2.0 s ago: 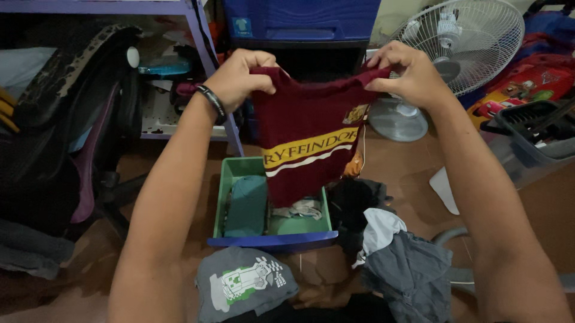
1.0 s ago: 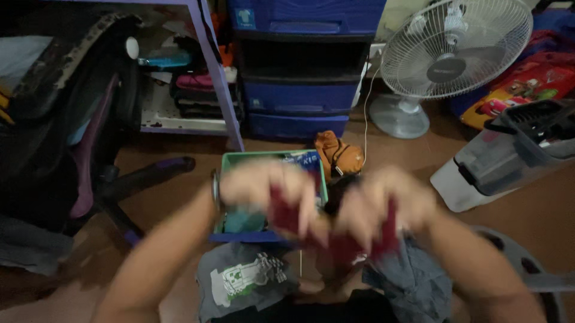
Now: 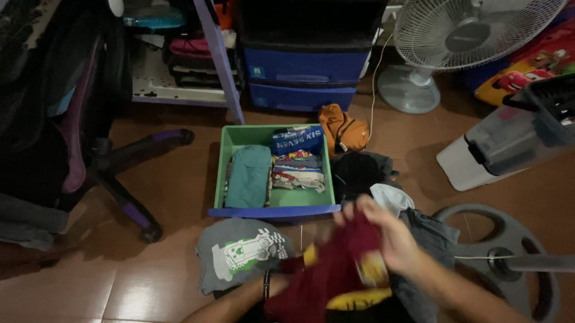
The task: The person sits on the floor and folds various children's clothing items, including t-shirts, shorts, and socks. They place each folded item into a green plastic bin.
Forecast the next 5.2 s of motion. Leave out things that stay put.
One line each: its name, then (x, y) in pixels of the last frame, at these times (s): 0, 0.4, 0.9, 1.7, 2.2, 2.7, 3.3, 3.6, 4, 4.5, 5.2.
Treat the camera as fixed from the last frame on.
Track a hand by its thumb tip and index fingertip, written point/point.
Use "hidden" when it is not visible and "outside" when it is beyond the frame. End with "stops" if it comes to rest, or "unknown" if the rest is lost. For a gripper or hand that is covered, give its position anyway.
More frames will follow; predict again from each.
maroon Gryffindor t-shirt: (334, 274) (310, 271) (321, 247) (318, 167) (262, 154) (257, 167) (255, 169) (255, 170) (254, 169) (254, 168) (279, 151)
blue t-shirt with white lettering: (297, 140) (297, 140) (297, 140) (297, 140) (297, 140) (297, 140) (297, 140) (297, 140) (297, 140) (296, 137) (293, 152)
left hand: (317, 265)/(342, 273) (308, 260)/(327, 268) (261, 226)/(273, 230) (283, 179)/(292, 181) (248, 166)/(252, 165) (277, 175)/(269, 156) (259, 171)/(252, 157) (262, 174)/(252, 157) (268, 204)/(253, 158) (270, 203)/(253, 158) (272, 174)/(273, 171)
right hand: (366, 209)/(359, 205) (331, 299)/(307, 264) (326, 249)/(319, 244) (332, 170)/(324, 163) (277, 159)/(278, 149) (279, 200)/(279, 178) (264, 207)/(269, 200) (274, 208)/(274, 201) (309, 179)/(308, 175) (305, 149)/(305, 130) (298, 169)/(303, 153)

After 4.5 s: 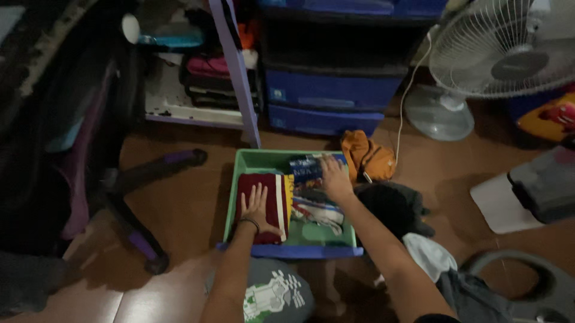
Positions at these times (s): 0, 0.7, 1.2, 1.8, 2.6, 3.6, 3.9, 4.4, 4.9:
maroon Gryffindor t-shirt: (265, 205) (295, 192) stops
blue t-shirt with white lettering: (312, 169) (311, 191) (278, 222) (273, 208) (266, 209) (296, 226) stops
black t-shirt with gray cartoon print: hidden (323, 180) (323, 180) (323, 180) (313, 181) (325, 229) (329, 225) (315, 231) (330, 245)
left hand: (281, 238)/(264, 187) (284, 208)/(285, 201) (269, 230)/(273, 218) (260, 204)/(258, 188) (286, 233)/(265, 197) (298, 229)/(302, 207) (298, 235)/(296, 205) (293, 225)/(307, 218) (322, 231)/(349, 260)
right hand: (321, 180)/(321, 159) (314, 206)/(320, 189) (300, 234)/(298, 231) (315, 242)/(318, 234) (320, 189)/(319, 170) (347, 220)/(348, 196) (355, 220)/(355, 184) (348, 213)/(346, 206) (348, 207)/(354, 215)

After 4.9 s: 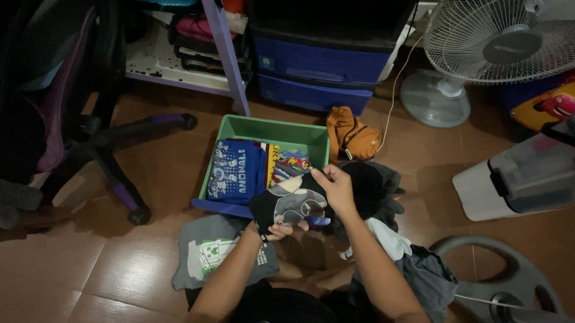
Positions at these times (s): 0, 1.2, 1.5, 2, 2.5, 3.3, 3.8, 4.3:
black t-shirt with gray cartoon print: (289, 205) (240, 180) (240, 178) (239, 179) (238, 179) (240, 178) stops
gray Harry Potter t-shirt: (294, 172) (294, 172) (294, 172) (286, 170) (285, 173) (334, 178) (367, 181) (376, 191)
blue and yellow Race Time shirt: (292, 161) (292, 161) (292, 161) (286, 158) (286, 160) (294, 109) (362, 169) (382, 179)
white shirt with red race car print: (286, 174) (286, 174) (286, 174) (279, 184) (268, 179) (293, 152) (354, 194) (393, 247)
left hand: (288, 193)/(309, 222) (223, 179)/(213, 154) (266, 195)/(254, 158) (264, 202)/(252, 163) (263, 202)/(251, 163) (266, 200)/(252, 162) (263, 200)/(252, 162) (344, 242)/(351, 226)
right hand: (314, 172)/(320, 181) (324, 175)/(326, 171) (310, 182)/(310, 174) (291, 185)/(302, 161) (285, 196)/(299, 167) (321, 162)/(333, 135) (366, 212)/(382, 176) (427, 275)/(435, 244)

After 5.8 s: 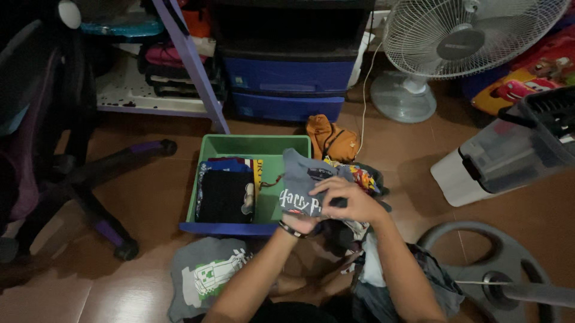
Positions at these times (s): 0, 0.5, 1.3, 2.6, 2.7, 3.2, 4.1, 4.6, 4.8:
gray Harry Potter t-shirt: (307, 186) (309, 192) (313, 197) (277, 189) (278, 189) (260, 200) stops
blue and yellow Race Time shirt: (357, 176) (357, 176) (357, 176) (341, 169) (341, 168) (330, 161) (309, 178) (303, 180) (291, 175)
left hand: (296, 188)/(315, 181) (282, 180)/(313, 179) (283, 182)/(290, 182) (298, 214)/(295, 211) (300, 213)/(296, 211) (298, 174)/(309, 173) (293, 169)/(297, 155) (279, 161)/(275, 146) (272, 162)/(270, 148)
right hand: (326, 214)/(329, 206) (319, 213)/(316, 175) (336, 174)/(330, 174) (352, 189)/(357, 167) (351, 186)/(357, 172) (351, 173)/(352, 166) (324, 169)/(327, 168) (341, 143)/(339, 148) (333, 152)/(333, 156)

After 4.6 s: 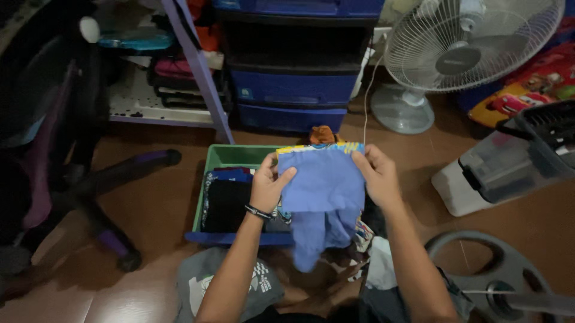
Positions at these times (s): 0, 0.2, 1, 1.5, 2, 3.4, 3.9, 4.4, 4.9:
blue and yellow Race Time shirt: (322, 190) (309, 185) (283, 175) (284, 188) (285, 194) (285, 185) stops
white shirt with red race car print: (363, 233) (363, 233) (363, 233) (363, 233) (363, 233) (345, 222) (348, 211) (308, 221) (287, 207)
left hand: (294, 171)/(289, 157) (288, 172)/(286, 158) (268, 158)/(262, 150) (265, 214)/(270, 209) (285, 215)/(291, 213) (306, 232)/(309, 224) (309, 231)/(313, 223) (272, 209)/(301, 208) (274, 213)/(271, 184)
right hand: (355, 154)/(353, 159) (348, 163)/(347, 167) (319, 160)/(321, 160) (310, 210)/(302, 202) (335, 192)/(337, 189) (337, 215)/(339, 213) (363, 200)/(358, 187) (337, 203)/(334, 187) (323, 207)/(314, 191)

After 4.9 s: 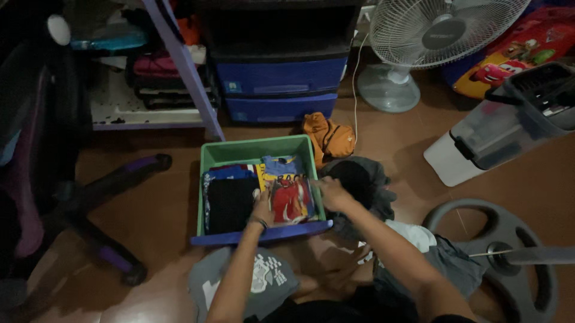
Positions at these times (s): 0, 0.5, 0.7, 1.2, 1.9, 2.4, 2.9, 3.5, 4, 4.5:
white shirt with red race car print: (291, 199) (290, 197) (291, 195) (320, 225) stops
black shorts: (353, 182) (352, 181) (354, 180) (400, 167) (425, 215) (436, 172) (377, 192) (336, 156) (305, 157) (294, 177)
left hand: (274, 207)/(268, 177) (301, 224)/(298, 196) (307, 209)/(303, 193) (352, 175)/(347, 143) (386, 126)/(374, 89) (364, 125)/(341, 100) (310, 109)/(324, 110) (311, 130)/(336, 105) (290, 119)/(299, 94) (298, 222)/(314, 214)
right hand: (324, 195)/(312, 180) (349, 193)/(363, 171) (351, 184)/(360, 172) (356, 151)/(358, 125) (380, 121)/(382, 95) (403, 86)/(419, 65) (415, 99)/(402, 94) (368, 129)/(372, 109) (339, 170)/(329, 136) (371, 182)/(362, 162)

